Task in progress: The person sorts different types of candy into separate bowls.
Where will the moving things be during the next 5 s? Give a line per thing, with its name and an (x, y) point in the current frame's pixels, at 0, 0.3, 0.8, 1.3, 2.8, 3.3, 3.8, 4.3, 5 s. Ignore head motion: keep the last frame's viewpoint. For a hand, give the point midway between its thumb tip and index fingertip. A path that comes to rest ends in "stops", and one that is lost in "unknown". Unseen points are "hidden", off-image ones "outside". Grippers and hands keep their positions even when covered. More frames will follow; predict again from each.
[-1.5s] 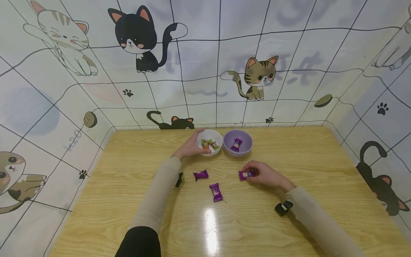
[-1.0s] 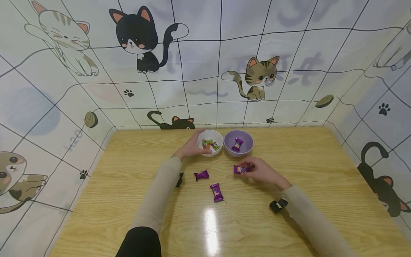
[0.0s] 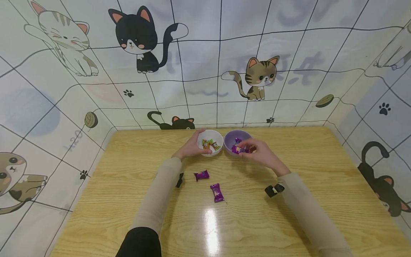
purple wrapped candy: (238, 150) (236, 144) (238, 142) stops
purple wrapped candy: (217, 192) (217, 192) (217, 192) (217, 192) (217, 192) (217, 192) (217, 192) (219, 189) (224, 180)
right hand: (242, 151) (240, 144) (240, 142) (240, 150) (221, 187) (218, 192) (218, 191) (221, 188) (226, 180)

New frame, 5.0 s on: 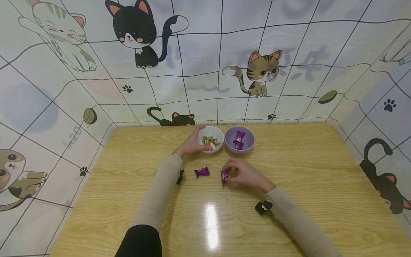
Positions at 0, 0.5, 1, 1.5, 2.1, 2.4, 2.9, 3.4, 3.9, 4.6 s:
purple wrapped candy: (225, 177) (231, 164) (235, 152) (237, 140) (235, 144) stops
right hand: (227, 177) (233, 165) (237, 153) (239, 138) (238, 146) (233, 151) (223, 162) (215, 167) (207, 170) (204, 172)

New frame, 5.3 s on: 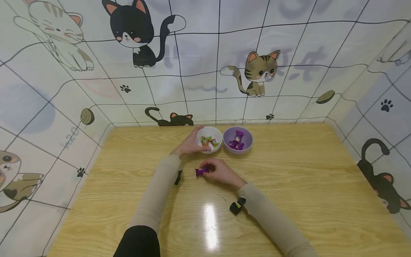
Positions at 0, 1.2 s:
purple wrapped candy: (202, 171) (239, 152)
right hand: (205, 172) (242, 154)

